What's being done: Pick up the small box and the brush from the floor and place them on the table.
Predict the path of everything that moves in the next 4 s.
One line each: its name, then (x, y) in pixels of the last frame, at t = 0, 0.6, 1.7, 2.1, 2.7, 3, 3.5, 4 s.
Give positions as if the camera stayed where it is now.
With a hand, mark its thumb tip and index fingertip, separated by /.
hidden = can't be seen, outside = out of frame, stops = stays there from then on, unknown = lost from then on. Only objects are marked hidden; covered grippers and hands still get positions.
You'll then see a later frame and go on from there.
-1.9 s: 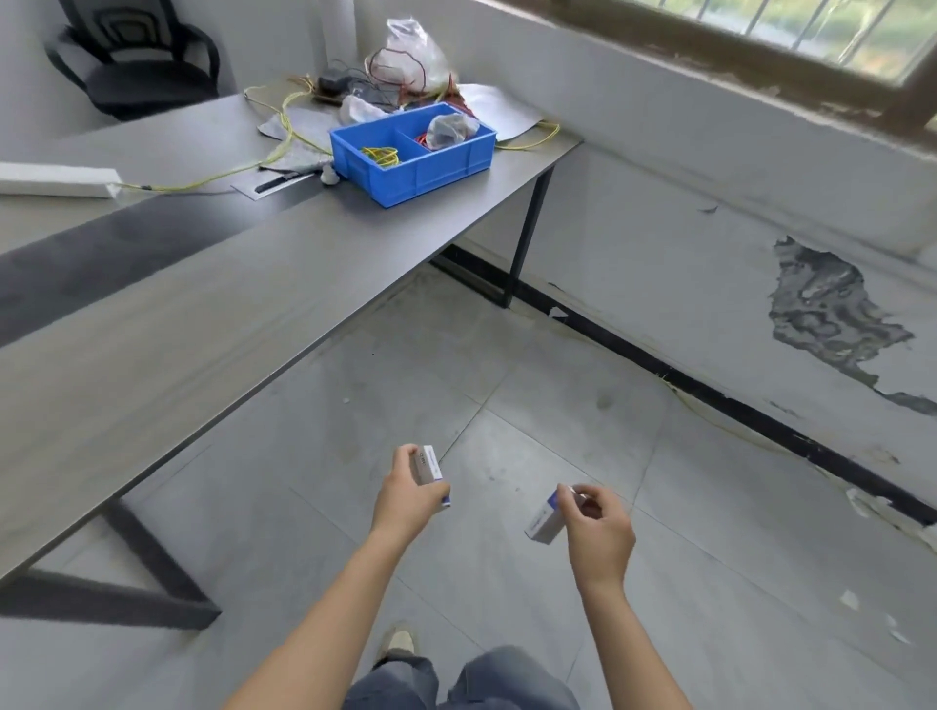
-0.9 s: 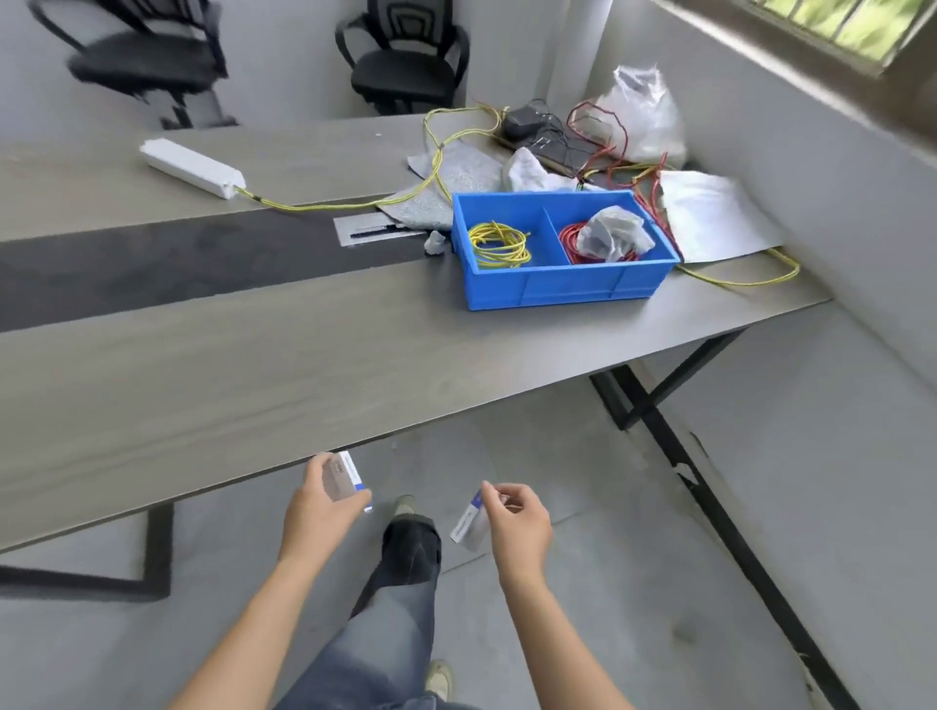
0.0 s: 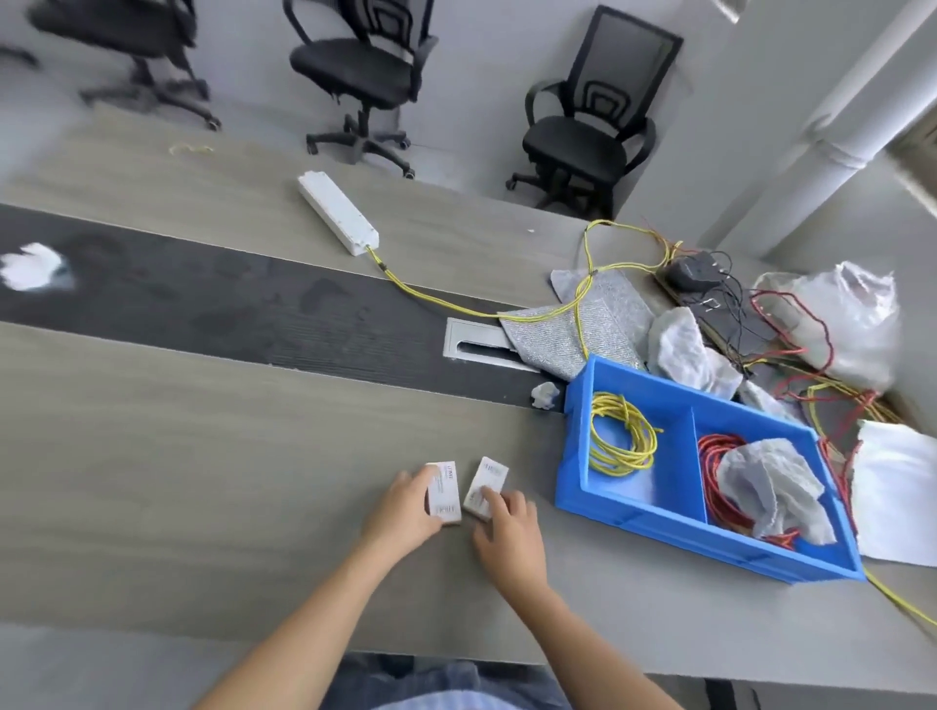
right hand: (478, 526)/(481, 496) (501, 515)/(479, 468) outside outside unknown

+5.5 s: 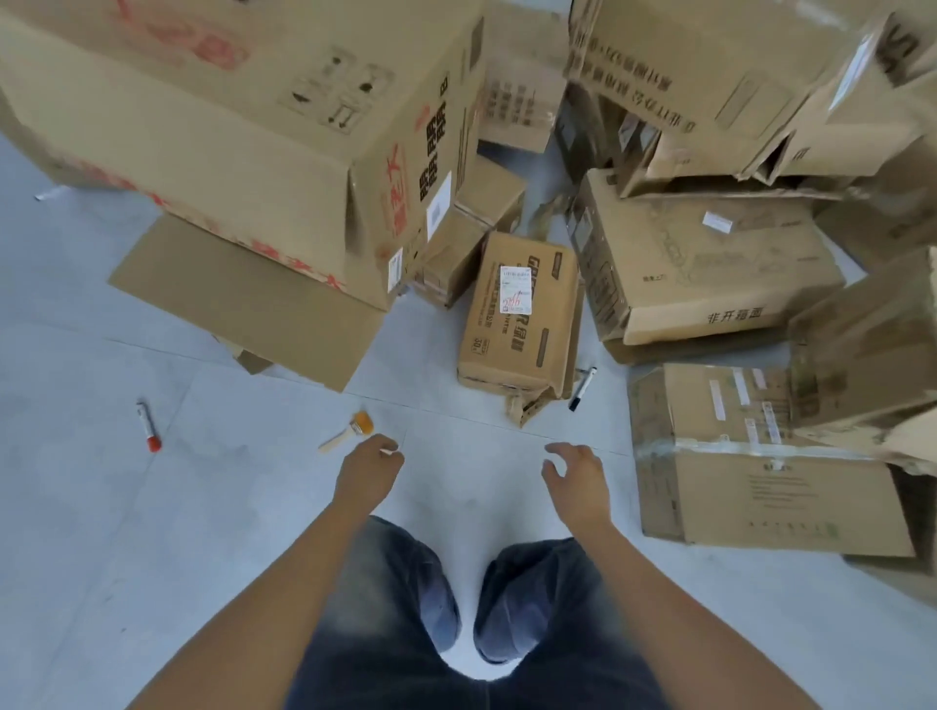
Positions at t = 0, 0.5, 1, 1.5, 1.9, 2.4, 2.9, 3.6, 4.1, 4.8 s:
paintbrush with orange bristles: (348, 430) (348, 430) (348, 430) (349, 432) (396, 436) (437, 475) (418, 470) (570, 406) (707, 369) outside
white marker with black cap: (583, 388) (583, 388) (583, 388) (583, 388) (565, 414) (516, 466) (507, 467) (740, 452) (904, 601) hidden
left hand: (393, 456)/(396, 451) (398, 444)/(395, 438) (376, 438)/(369, 427) (350, 446)/(343, 436) (393, 446)/(386, 435) (432, 490)/(427, 476) (413, 483)/(406, 462) (568, 454)/(553, 407) (673, 402)/(697, 369) outside
right hand: (548, 460)/(545, 445) (526, 430)/(525, 427) (551, 424)/(548, 427) (566, 417)/(579, 403) (562, 428)/(566, 430) (518, 493)/(522, 486) (527, 498)/(521, 487) (699, 515)/(714, 494) (779, 616)/(816, 616) outside

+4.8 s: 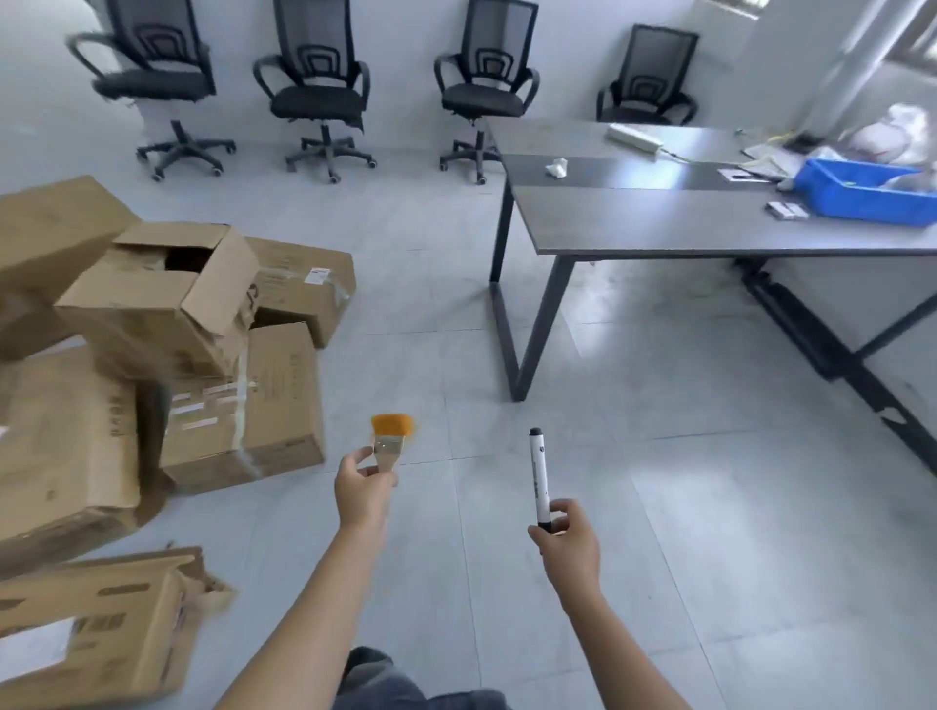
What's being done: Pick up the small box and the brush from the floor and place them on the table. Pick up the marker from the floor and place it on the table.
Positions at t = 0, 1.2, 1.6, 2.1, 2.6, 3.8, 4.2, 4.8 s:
paintbrush with orange bristles: (387, 451) (706, 389) (686, 363) (751, 302) (739, 272) (685, 216) stops
white marker with black cap: (540, 480) (855, 476) (817, 423) (879, 322) (846, 292) (757, 196) (764, 184) (771, 195)
left hand: (391, 481)/(378, 450) (715, 408)/(692, 382) (694, 378)/(672, 360) (759, 314)/(740, 300) (750, 281)/(731, 272) (691, 220)/(685, 218) (692, 221)/(677, 221) (730, 279)/(710, 285)
right hand: (535, 531)/(541, 513) (820, 520)/(834, 510) (792, 466)/(803, 455) (851, 357)/(859, 351) (831, 322)/(834, 317) (759, 220)/(759, 218) (753, 205)/(754, 205) (757, 258)/(732, 248)

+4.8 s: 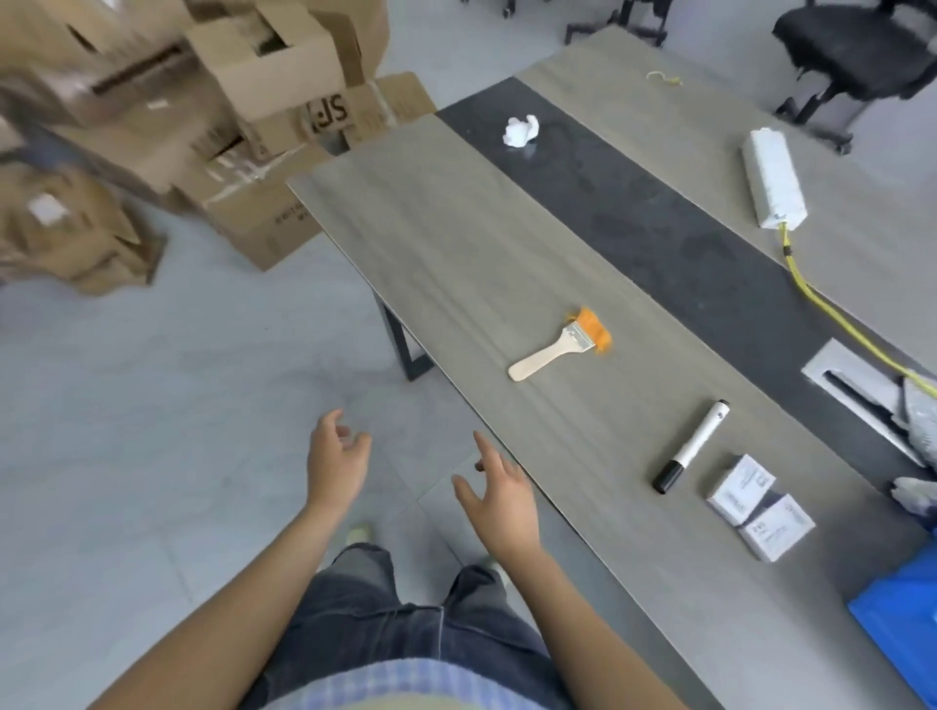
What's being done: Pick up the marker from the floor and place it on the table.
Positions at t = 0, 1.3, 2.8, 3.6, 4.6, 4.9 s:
left hand: (360, 431)/(341, 408) outside outside outside outside outside
right hand: (455, 468)/(475, 424) outside outside outside outside outside

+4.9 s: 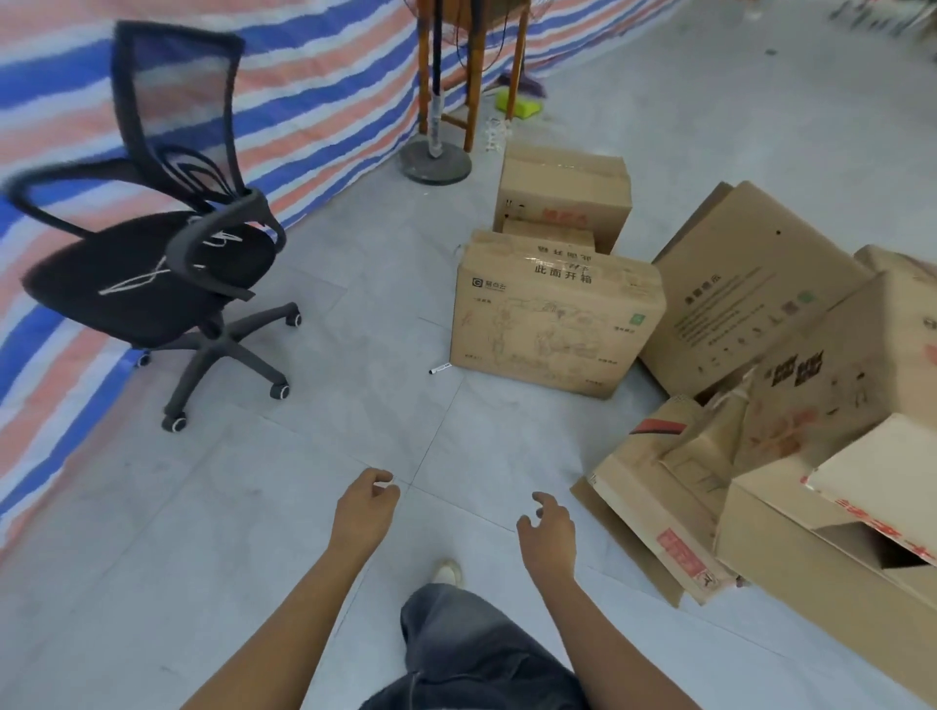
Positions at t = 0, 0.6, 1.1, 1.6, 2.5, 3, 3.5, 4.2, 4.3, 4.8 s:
white marker with black cap: (439, 369) (439, 369) (439, 369) (444, 367) (465, 411) (515, 519) (508, 507) (574, 465) (583, 477) (573, 558)
white marker with red cap: (571, 648) (571, 648) (571, 648) (571, 648) (571, 648) (571, 648) (554, 639) (596, 570) (594, 580) outside
left hand: (388, 482)/(390, 471) (380, 351)/(384, 350) (409, 333)/(413, 336) (437, 367)/(436, 367) (444, 415)/(445, 412) (488, 503)/(491, 504) (489, 497)/(486, 493) (541, 463)/(550, 449) (548, 474)/(557, 463) (531, 584)/(542, 571)
right hand: (526, 513)/(533, 491) (486, 403)/(498, 393) (466, 402)/(482, 396) (494, 433)/(506, 425) (510, 527)/(523, 528) (546, 615)/(561, 617) (550, 622)/(554, 617) (617, 555)/(625, 558) (621, 563)/(631, 566) outside

